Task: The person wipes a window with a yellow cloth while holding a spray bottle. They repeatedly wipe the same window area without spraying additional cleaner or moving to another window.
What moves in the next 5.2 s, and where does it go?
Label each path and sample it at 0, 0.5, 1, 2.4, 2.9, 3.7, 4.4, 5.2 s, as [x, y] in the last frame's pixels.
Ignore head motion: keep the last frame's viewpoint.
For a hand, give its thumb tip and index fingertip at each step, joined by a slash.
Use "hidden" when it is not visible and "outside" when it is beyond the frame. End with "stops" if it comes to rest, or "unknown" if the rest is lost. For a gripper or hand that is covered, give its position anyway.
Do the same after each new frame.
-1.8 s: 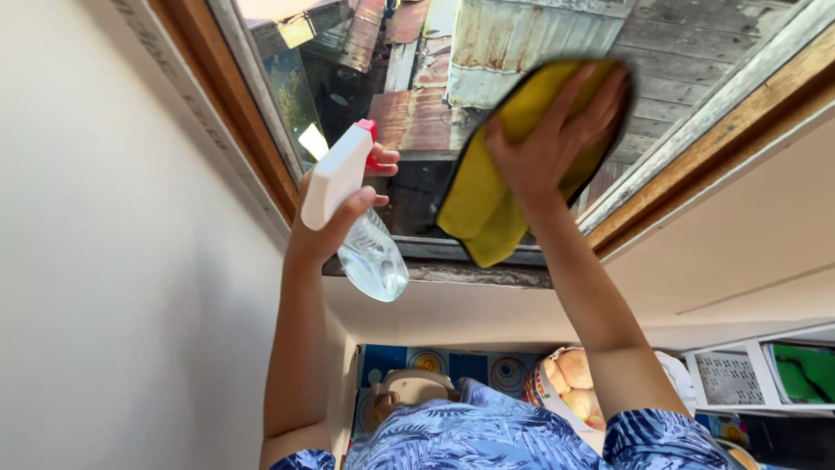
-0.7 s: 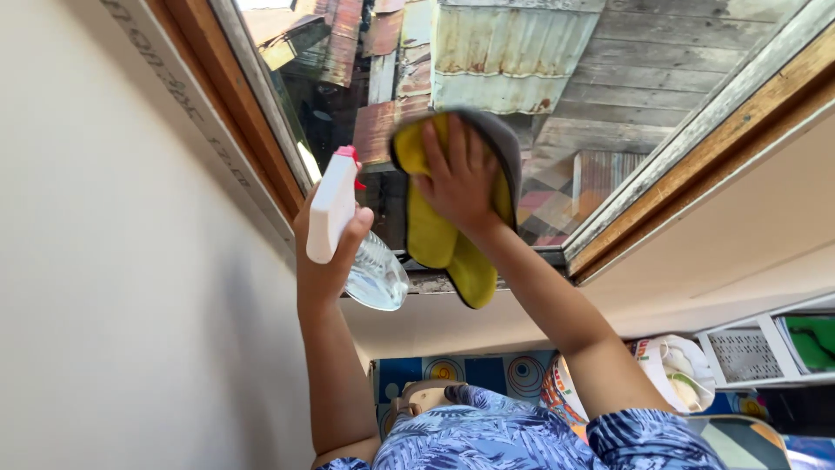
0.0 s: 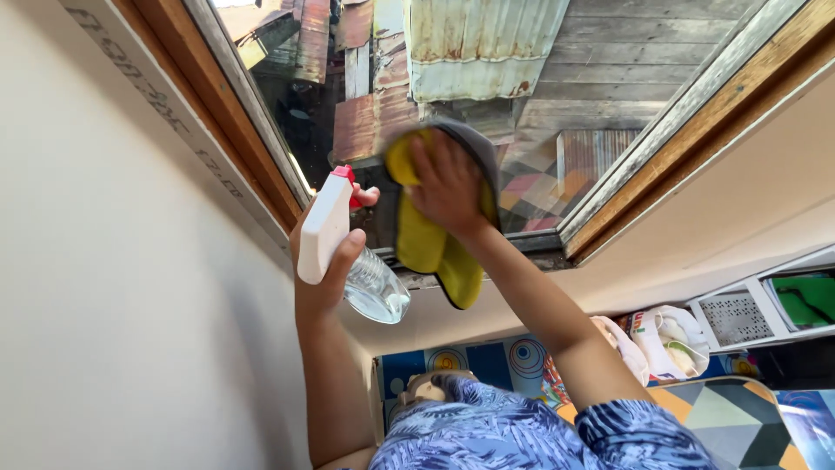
clear spray bottle with white and red trigger head: [325, 243] [355, 238] [386, 236] [455, 232] [475, 224] [517, 206] [497, 222] [421, 250]
yellow cloth with grey backing: [444, 209] [528, 134] [541, 132] [546, 185] [597, 163] [636, 142] [584, 223] [523, 223]
left hand: [362, 229]/[356, 187] [388, 222]/[379, 178] [423, 220]/[408, 183] [488, 217]/[469, 183] [509, 210]/[496, 176] [554, 196]/[536, 159] [529, 211]/[512, 178] [451, 232]/[432, 200]
right hand: [408, 180]/[416, 136] [510, 79]/[561, 26] [507, 98]/[531, 34] [518, 148]/[558, 103] [592, 105]/[656, 68] [610, 92]/[688, 37] [564, 198]/[603, 164] [483, 209]/[493, 174]

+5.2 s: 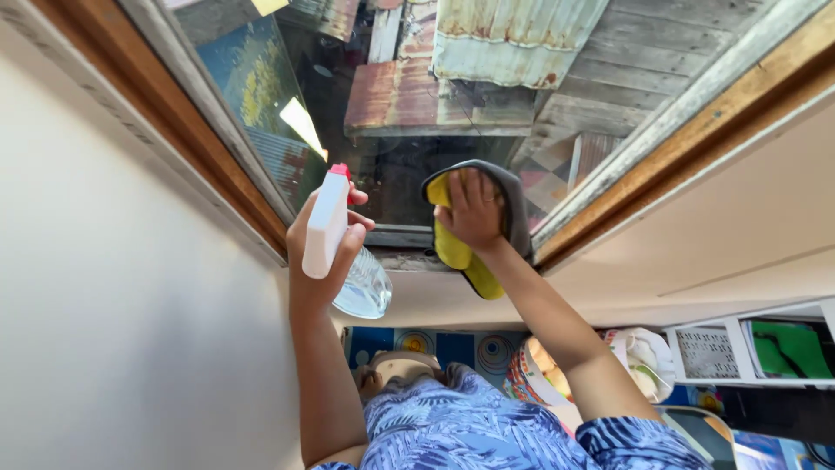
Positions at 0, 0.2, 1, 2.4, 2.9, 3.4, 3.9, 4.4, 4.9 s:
clear spray bottle with white and red trigger head: [325, 240] [292, 240] [232, 247] [206, 252] [201, 244] [194, 238] [184, 242] stops
yellow cloth with grey backing: [476, 225] [486, 164] [438, 158] [390, 237] [306, 146] [354, 200] [362, 249] [326, 216] [335, 198]
left hand: [360, 226]/[349, 187] [329, 225]/[320, 186] [267, 236]/[254, 189] [238, 235]/[219, 199] [229, 229]/[216, 193] [226, 221]/[207, 187] [215, 224]/[198, 188] stops
right hand: [438, 202]/[453, 167] [444, 123]/[501, 68] [394, 121]/[427, 68] [360, 212]/[336, 193] [254, 112]/[237, 57] [318, 177]/[293, 150] [331, 227]/[298, 215] [291, 192]/[264, 168] [300, 169]/[260, 144]

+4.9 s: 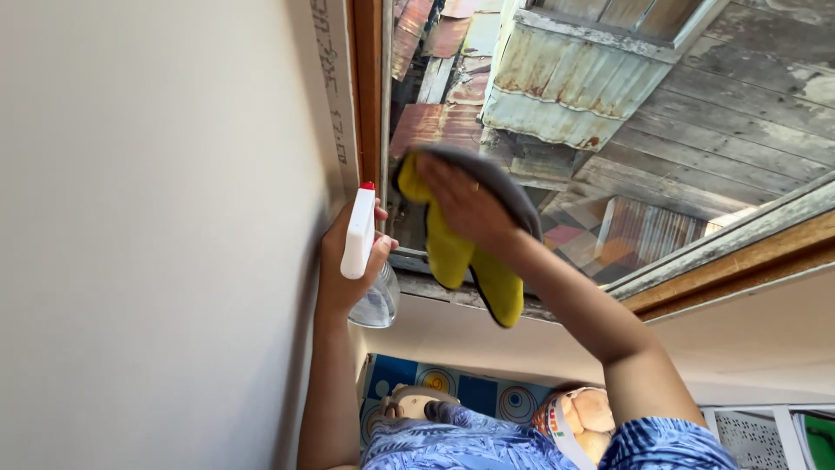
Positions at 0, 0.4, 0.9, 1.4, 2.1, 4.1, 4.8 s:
clear spray bottle with white and red trigger head: [357, 248] [353, 249] [366, 230] [387, 233] [453, 249] [514, 154] [477, 173]
yellow cloth with grey backing: [472, 230] [445, 276] [513, 188] [507, 242] [585, 250] [722, 142] [565, 198]
left hand: [388, 237]/[379, 202] [381, 235]/[372, 202] [395, 221]/[388, 185] [419, 226]/[409, 189] [485, 238]/[479, 206] [565, 155]/[556, 93] [530, 173]/[516, 108]
right hand: [443, 200]/[416, 172] [420, 251]/[395, 234] [470, 157]/[493, 106] [474, 221]/[462, 200] [551, 222]/[558, 190] [708, 44]/[727, 72] [529, 157]/[536, 111]

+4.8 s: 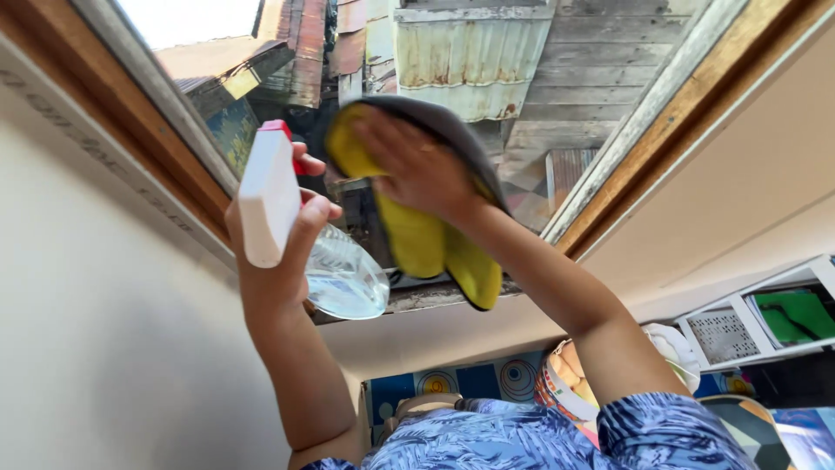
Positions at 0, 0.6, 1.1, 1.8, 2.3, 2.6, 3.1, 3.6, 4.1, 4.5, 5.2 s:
clear spray bottle with white and red trigger head: [273, 215] [243, 270] [231, 282] [220, 302] [224, 296] [247, 287] [290, 270] [339, 263] [400, 251] [418, 235] [442, 233]
yellow cloth with grey backing: [424, 193] [412, 221] [346, 164] [315, 178] [401, 187] [405, 253] [452, 174] [497, 176] [498, 239] [558, 147] [604, 140]
left hand: [321, 200]/[295, 140] [283, 243]/[252, 202] [266, 262]/[242, 219] [256, 281]/[235, 239] [264, 274]/[237, 236] [285, 266]/[264, 226] [324, 252]/[301, 205] [379, 252]/[358, 199] [440, 241]/[428, 202] [455, 224]/[442, 187] [477, 222]/[466, 187]
right hand: [380, 165]/[359, 124] [370, 204]/[354, 172] [286, 129]/[272, 56] [261, 145]/[231, 86] [360, 171]/[351, 124] [376, 234]/[364, 200] [420, 145]/[448, 83] [465, 152]/[496, 97] [473, 216]/[505, 177] [573, 64]/[653, 21] [607, 79]/[675, 29]

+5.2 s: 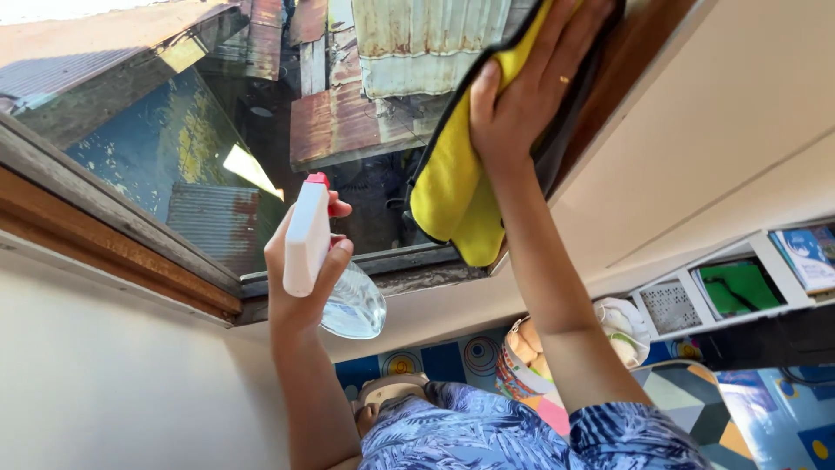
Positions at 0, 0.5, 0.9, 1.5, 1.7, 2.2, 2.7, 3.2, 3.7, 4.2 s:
clear spray bottle with white and red trigger head: [308, 253] [344, 256] [328, 259] [308, 270] [290, 276] [270, 288] [269, 284] [268, 311] [273, 323] [235, 337]
yellow cloth with grey backing: [498, 137] [463, 243] [463, 190] [465, 142] [445, 184] [428, 264] [395, 235] [412, 249] [400, 242] [333, 288]
left hand: [349, 239]/[338, 198] [386, 253]/[381, 207] [367, 255]/[362, 211] [344, 261]/[341, 215] [330, 270]/[325, 226] [307, 280]/[301, 245] [300, 269]/[286, 241] [292, 300]/[291, 279] [293, 310]/[291, 294] [251, 319]/[240, 302]
right hand: [496, 67]/[564, 8] [441, 215]/[475, 179] [439, 142]/[492, 93] [438, 91]/[507, 26] [427, 131]/[486, 82] [400, 251]/[403, 231] [347, 213]/[379, 170] [399, 224]/[392, 199] [379, 218]/[382, 186] [301, 287]/[273, 281]

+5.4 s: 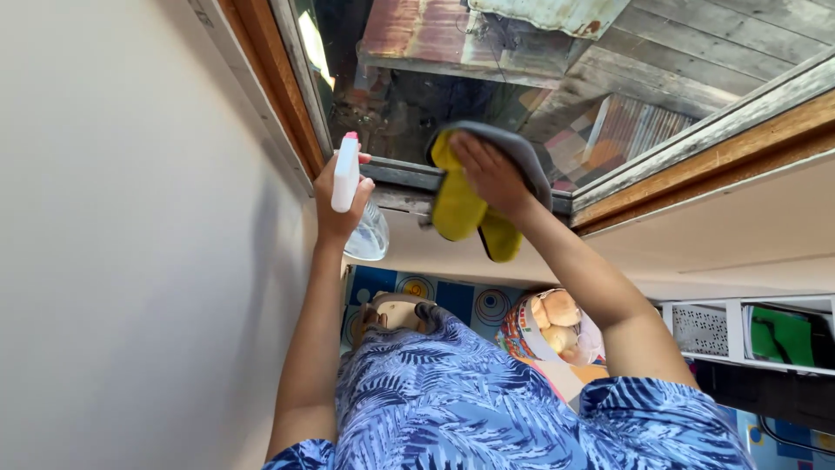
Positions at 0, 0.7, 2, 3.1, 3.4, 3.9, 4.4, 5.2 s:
clear spray bottle with white and red trigger head: [346, 191] [336, 174] [299, 189] [300, 196] [298, 194] [299, 193] [301, 186] [299, 180]
yellow cloth with grey backing: [484, 188] [471, 195] [400, 184] [377, 165] [384, 183] [377, 181] [374, 173] [387, 186]
left hand: [369, 178]/[358, 145] [359, 161]/[349, 129] [320, 174]/[303, 145] [318, 182]/[303, 151] [315, 182]/[303, 153] [316, 180]/[306, 152] [318, 172]/[311, 146] [320, 169]/[309, 140]
right hand: [458, 167]/[447, 143] [445, 170]/[425, 155] [362, 175]/[341, 156] [362, 138]/[329, 115] [363, 178]/[341, 159] [357, 171]/[335, 152] [352, 154]/[326, 130] [369, 181]/[346, 165]

